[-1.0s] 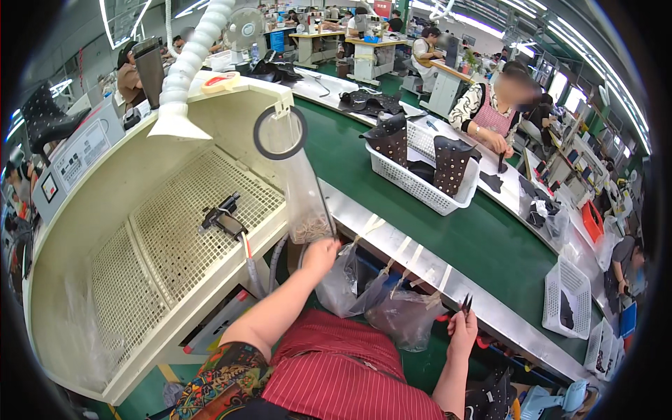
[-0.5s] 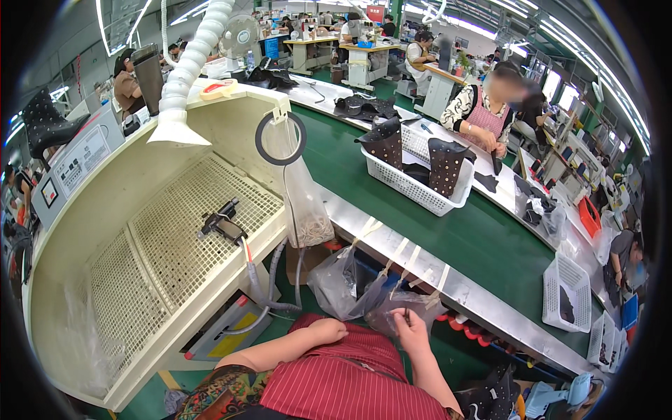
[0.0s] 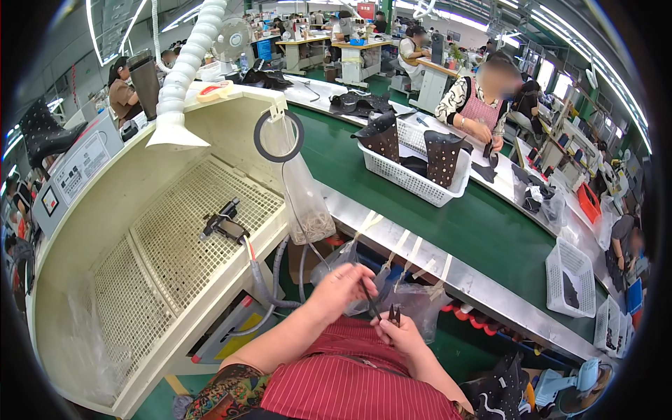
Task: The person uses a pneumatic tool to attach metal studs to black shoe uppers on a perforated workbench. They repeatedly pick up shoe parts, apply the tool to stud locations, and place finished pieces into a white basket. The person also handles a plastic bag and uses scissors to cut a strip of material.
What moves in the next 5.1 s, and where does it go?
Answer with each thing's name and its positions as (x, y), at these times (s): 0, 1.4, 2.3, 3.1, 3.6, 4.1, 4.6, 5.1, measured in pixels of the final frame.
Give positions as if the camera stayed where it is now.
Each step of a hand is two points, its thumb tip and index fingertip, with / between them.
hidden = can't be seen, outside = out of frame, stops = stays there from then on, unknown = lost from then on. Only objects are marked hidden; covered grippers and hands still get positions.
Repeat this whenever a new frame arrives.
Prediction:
black thread snips with orange handle: (395, 318) (453, 334) (463, 311) (457, 307) (453, 311) (448, 315) (455, 344) (491, 348)
thin black tape strip: (369, 296) (340, 283) (400, 314) (399, 316) (400, 312) (385, 288) (339, 291) (332, 315)
left hand: (355, 267)/(368, 274) (332, 283)/(331, 287) (362, 316)/(373, 294) (399, 309)/(398, 321) (396, 302)/(398, 298) (330, 245)/(328, 237) (169, 177)/(174, 174) (93, 165)/(94, 164)
right hand: (384, 319)/(376, 320) (436, 338)/(439, 338) (464, 303)/(455, 307) (449, 304)/(440, 305) (442, 308)/(434, 308) (433, 316)/(429, 317) (450, 341)/(452, 340) (486, 344)/(486, 347)

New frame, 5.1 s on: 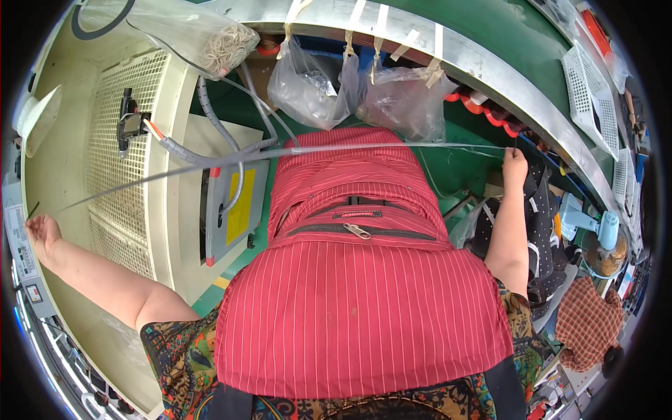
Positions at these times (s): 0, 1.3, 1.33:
black thread snips with orange handle: (513, 153) (485, 137) (489, 138)
thin black tape strip: (284, 152) (438, 146) (441, 146)
left hand: (28, 221)/(28, 218) (412, 165)/(420, 154) (412, 164)/(419, 153)
right hand: (507, 147)/(507, 150) (473, 128)/(446, 121) (474, 130)/(451, 123)

